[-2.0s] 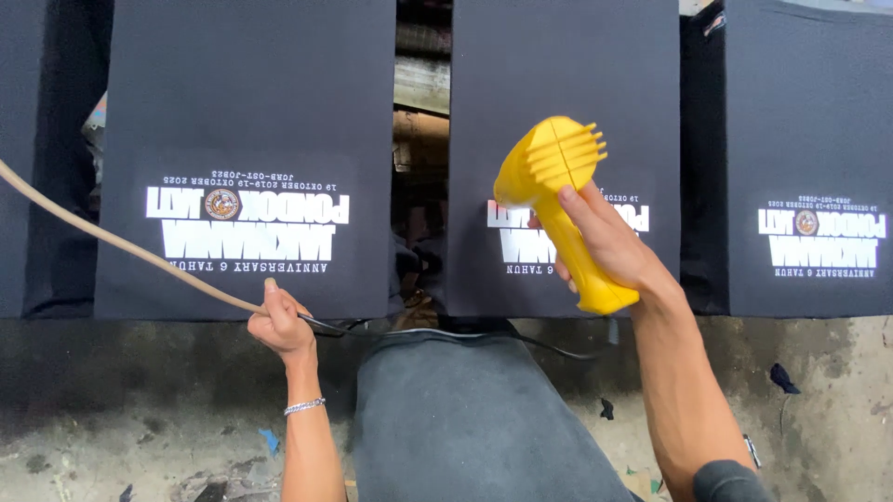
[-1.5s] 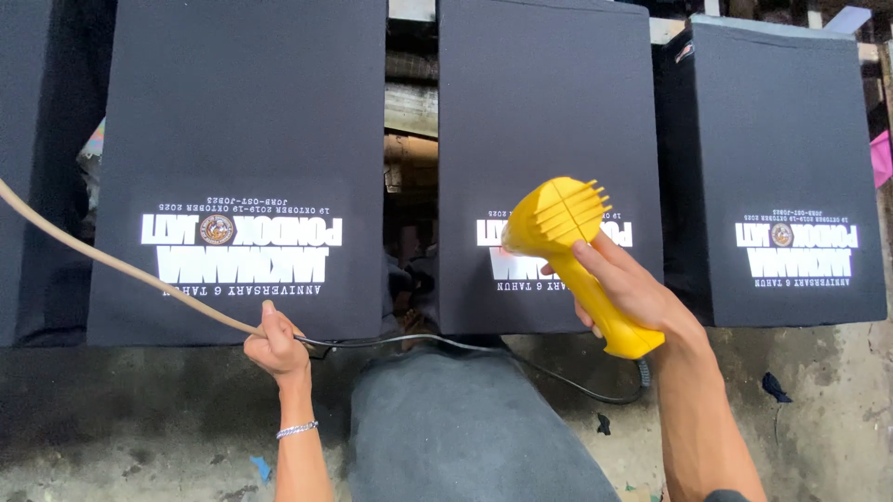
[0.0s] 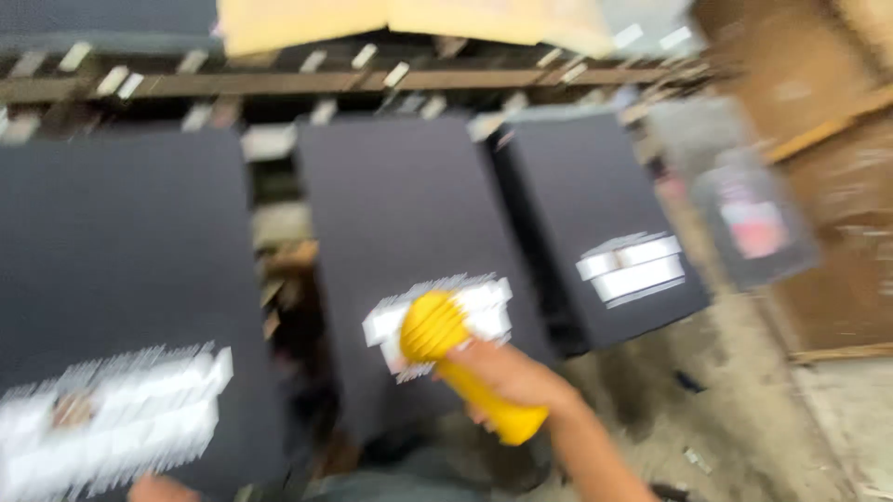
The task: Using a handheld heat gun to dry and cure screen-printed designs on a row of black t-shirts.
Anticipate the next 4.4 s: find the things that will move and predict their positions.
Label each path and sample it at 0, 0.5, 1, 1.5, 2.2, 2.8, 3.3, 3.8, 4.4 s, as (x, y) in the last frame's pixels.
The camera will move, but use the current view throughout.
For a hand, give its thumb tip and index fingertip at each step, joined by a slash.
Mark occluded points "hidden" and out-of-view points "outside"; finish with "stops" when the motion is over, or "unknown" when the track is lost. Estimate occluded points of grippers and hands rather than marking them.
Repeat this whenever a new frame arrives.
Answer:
yellow heat gun: (453, 356) (459, 354) (461, 375) (449, 347) (468, 340) (467, 323) (493, 351) (484, 329) (496, 337)
right hand: (448, 350)/(440, 366) (456, 350)/(442, 323) (453, 366)/(441, 373) (442, 342)/(432, 341) (460, 331)/(451, 336) (469, 312)/(457, 319) (490, 333)/(474, 338) (487, 319)/(477, 329) (498, 323)/(481, 327)

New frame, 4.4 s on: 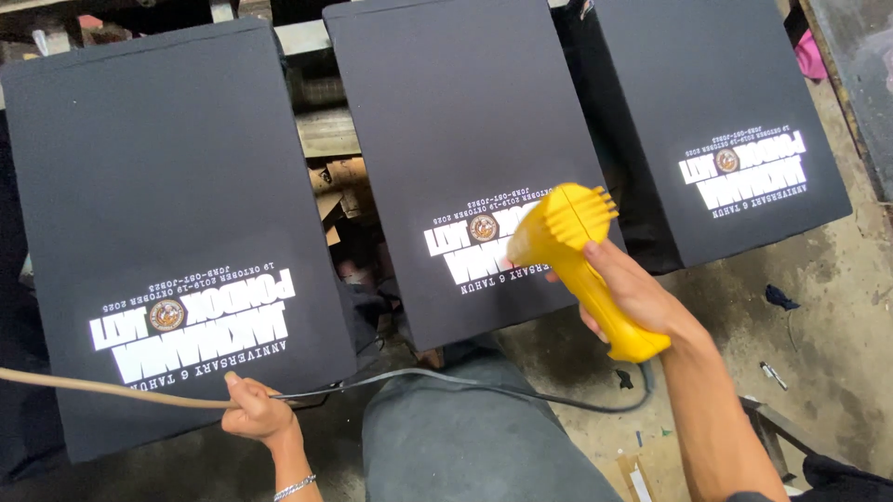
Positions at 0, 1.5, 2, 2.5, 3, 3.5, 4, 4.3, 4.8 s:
yellow heat gun: (576, 259) (584, 221) (610, 258) (628, 226) (631, 239) (609, 228) (633, 231) (645, 251) (657, 245)
beige power cable: (119, 392) (46, 325) (150, 362) (185, 371) (178, 368) (188, 373) (194, 372) stops
left hand: (231, 376)/(266, 412) (268, 362)/(303, 380) (293, 357)/(328, 387) (283, 358)/(320, 389) (283, 358)/(315, 394) (282, 359)/(313, 395) (282, 359)/(315, 393) (283, 359)/(315, 394) (275, 364)/(316, 394)
right hand: (581, 244)/(556, 246) (598, 226)/(570, 244) (619, 238)/(591, 253) (629, 222)/(605, 225) (641, 222)/(607, 234) (619, 220)/(586, 224) (649, 219)/(610, 225) (657, 241)/(623, 250) (668, 220)/(629, 237)

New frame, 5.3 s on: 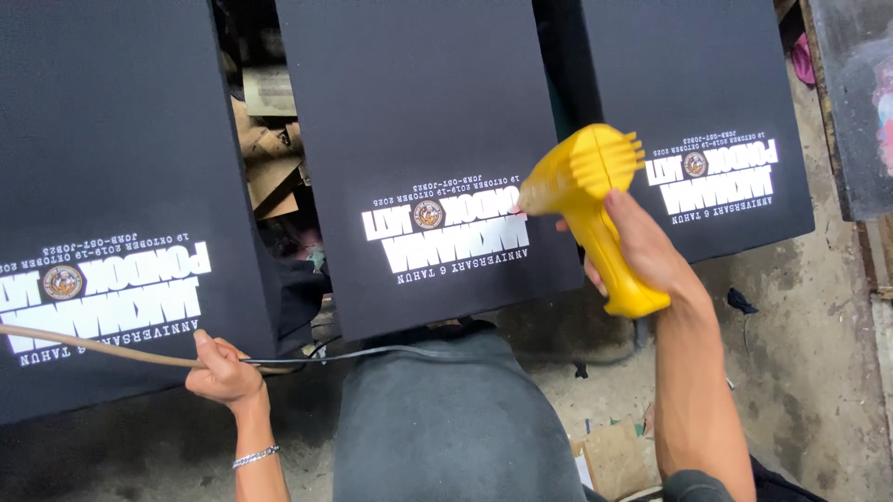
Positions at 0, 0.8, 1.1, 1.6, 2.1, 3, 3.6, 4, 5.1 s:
yellow heat gun: (589, 202) (593, 181) (585, 192) (583, 202) (557, 193) (550, 217) (540, 204) (528, 217) (508, 230)
beige power cable: (100, 347) (61, 340) (66, 337) (64, 340) (65, 337) (68, 340) (80, 340) (70, 334) (76, 332)
left hand: (193, 341)/(237, 375) (197, 337)/(231, 375) (200, 336)/(231, 378) (199, 338)/(232, 378) (201, 338)/(232, 378) (200, 339)/(237, 377) (204, 335)/(236, 375) (205, 336)/(239, 373) (205, 336)/(254, 366)
right hand: (610, 181)/(569, 202) (609, 163)/(575, 177) (603, 178)/(566, 186) (592, 188)/(559, 190) (567, 187)/(542, 193) (556, 202)/(528, 204) (540, 193)/(518, 191) (529, 208)/(505, 206) (509, 209)/(487, 214)

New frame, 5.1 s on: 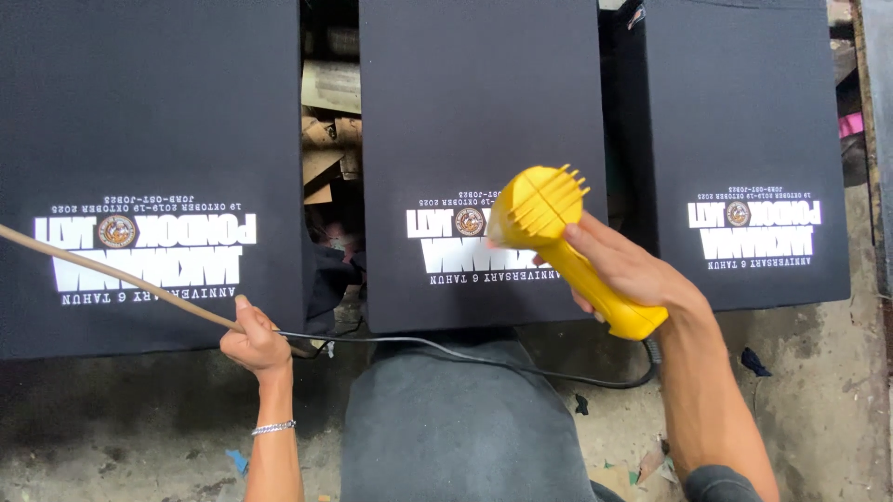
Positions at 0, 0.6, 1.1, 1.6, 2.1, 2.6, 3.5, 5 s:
yellow heat gun: (558, 240) (529, 222) (494, 240) (467, 218) (463, 234) (474, 212) (592, 194) (596, 188)
beige power cable: (123, 275) (97, 263) (73, 253) (64, 248) (65, 249) (74, 256) (120, 278) (129, 284)
right hand: (566, 218)/(536, 223) (530, 207)/(506, 213) (494, 218)/(476, 226) (467, 203)/(451, 200) (455, 217)/(443, 218) (476, 191)/(461, 201) (613, 170)/(572, 204) (622, 168)/(581, 183)

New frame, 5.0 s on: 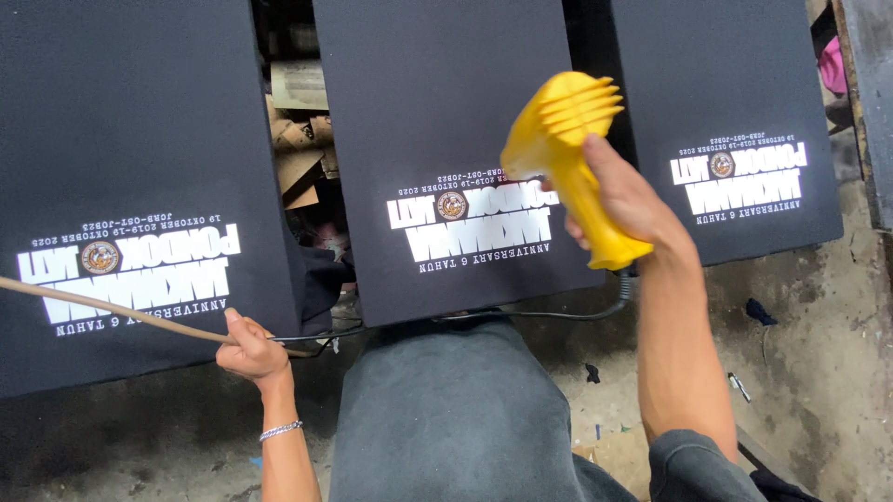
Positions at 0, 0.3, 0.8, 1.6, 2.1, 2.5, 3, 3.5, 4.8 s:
yellow heat gun: (567, 153) (486, 161) (624, 185) (563, 266) (555, 271) (479, 282) (645, 254) (609, 238) (327, 290)
beige power cable: (117, 308) (109, 311) (114, 310) (107, 316) (108, 311) (94, 307) (122, 320) outside outside
left hand: (224, 317)/(267, 351) (222, 318)/(267, 350) (229, 314)/(262, 350) (227, 314)/(262, 350) (228, 313)/(259, 349) (226, 315)/(269, 348) (226, 312)/(255, 354) (191, 414)/(186, 408) outside
right hand: (588, 129)/(552, 150) (501, 137)/(472, 153) (641, 164)/(606, 184) (566, 255)/(544, 256) (561, 265)/(536, 262) (475, 268)/(453, 249) (661, 243)/(613, 254) (644, 237)/(586, 242) (338, 299)/(332, 292)

